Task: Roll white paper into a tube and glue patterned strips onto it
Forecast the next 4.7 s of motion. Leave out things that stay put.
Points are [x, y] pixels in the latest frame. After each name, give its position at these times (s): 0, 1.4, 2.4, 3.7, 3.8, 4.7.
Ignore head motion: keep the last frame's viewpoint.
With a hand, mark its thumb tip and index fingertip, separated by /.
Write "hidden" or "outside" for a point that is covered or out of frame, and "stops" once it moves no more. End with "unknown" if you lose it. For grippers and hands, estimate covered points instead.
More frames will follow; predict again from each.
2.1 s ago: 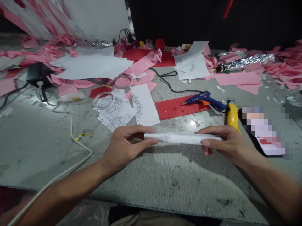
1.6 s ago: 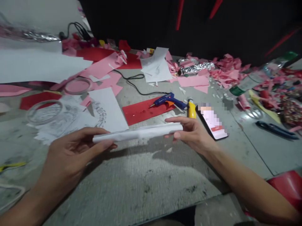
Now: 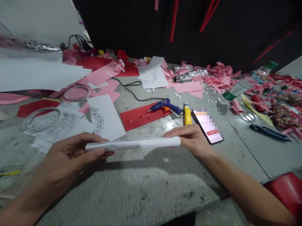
rolled white paper tube: [134, 144] [145, 149] [144, 150] [150, 139] [150, 139] [145, 153]
left hand: [107, 149]/[102, 141] [96, 165]/[106, 156] [96, 158]/[104, 154] [68, 138]/[85, 138] [70, 136]/[82, 137] [120, 164]/[120, 156]

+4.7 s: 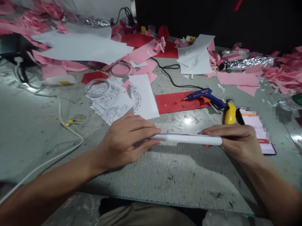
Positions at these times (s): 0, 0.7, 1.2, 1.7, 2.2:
left hand: [158, 141]/[161, 134] [156, 144]/[163, 139] [159, 145]/[164, 138] [161, 144]/[162, 133] [145, 126]/[147, 133]

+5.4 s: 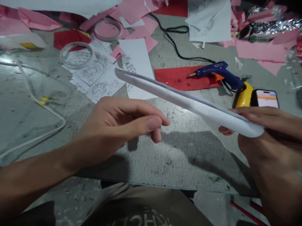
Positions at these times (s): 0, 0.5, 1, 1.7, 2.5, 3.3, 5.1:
rolled white paper tube: hidden [186, 103] [193, 96] [199, 97] [201, 93] [197, 100] [196, 89]
left hand: [165, 120]/[170, 127] [136, 93]/[143, 97] unknown

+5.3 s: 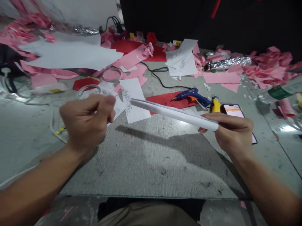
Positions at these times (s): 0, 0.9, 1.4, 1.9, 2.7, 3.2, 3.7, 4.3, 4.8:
rolled white paper tube: [173, 114] [165, 135] [168, 130] [166, 136] [165, 135] [166, 134] [162, 134] [160, 139] [159, 131]
left hand: [117, 96]/[119, 113] [146, 127]/[148, 131] unknown
right hand: [207, 123]/[208, 117] [195, 137]/[190, 132] [197, 132]/[194, 128] [199, 138]/[192, 134] [197, 136]/[191, 132] [195, 136]/[190, 132] [195, 137]/[189, 132] [187, 141]/[178, 139] [187, 135]/[180, 132]

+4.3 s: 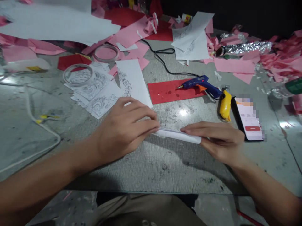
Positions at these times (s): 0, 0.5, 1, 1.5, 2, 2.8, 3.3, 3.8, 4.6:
rolled white paper tube: [163, 132] [162, 123] [174, 99] [187, 121] [195, 105] [182, 112] [181, 112] [175, 108] [188, 99]
left hand: [156, 127]/[159, 125] [133, 108]/[130, 112] unknown
right hand: [194, 136]/[184, 134] [194, 129]/[186, 125] [208, 115]/[201, 110] [241, 131]/[227, 132] [225, 114]/[218, 115] [218, 121]/[222, 124] [218, 125]/[213, 125] [205, 118]/[205, 119] [221, 112]/[213, 110]

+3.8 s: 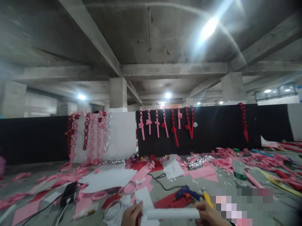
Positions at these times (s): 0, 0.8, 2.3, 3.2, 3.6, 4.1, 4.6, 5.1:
rolled white paper tube: [172, 214] [179, 206] [177, 209] [177, 212] [174, 214] [174, 211] [168, 214] [171, 225]
left hand: [145, 202]/[142, 219] [142, 205]/[147, 203] [145, 206]/[149, 205] [146, 209]/[149, 214] [146, 204]/[142, 220] [144, 202]/[144, 206] [155, 213]/[154, 212] [160, 221]/[160, 225]
right hand: [191, 217]/[196, 220] [195, 208]/[196, 210] [193, 208]/[194, 210] [193, 209]/[194, 210] [193, 212]/[193, 213] [195, 211]/[193, 207] [197, 218]/[188, 211] [186, 221]/[185, 223]

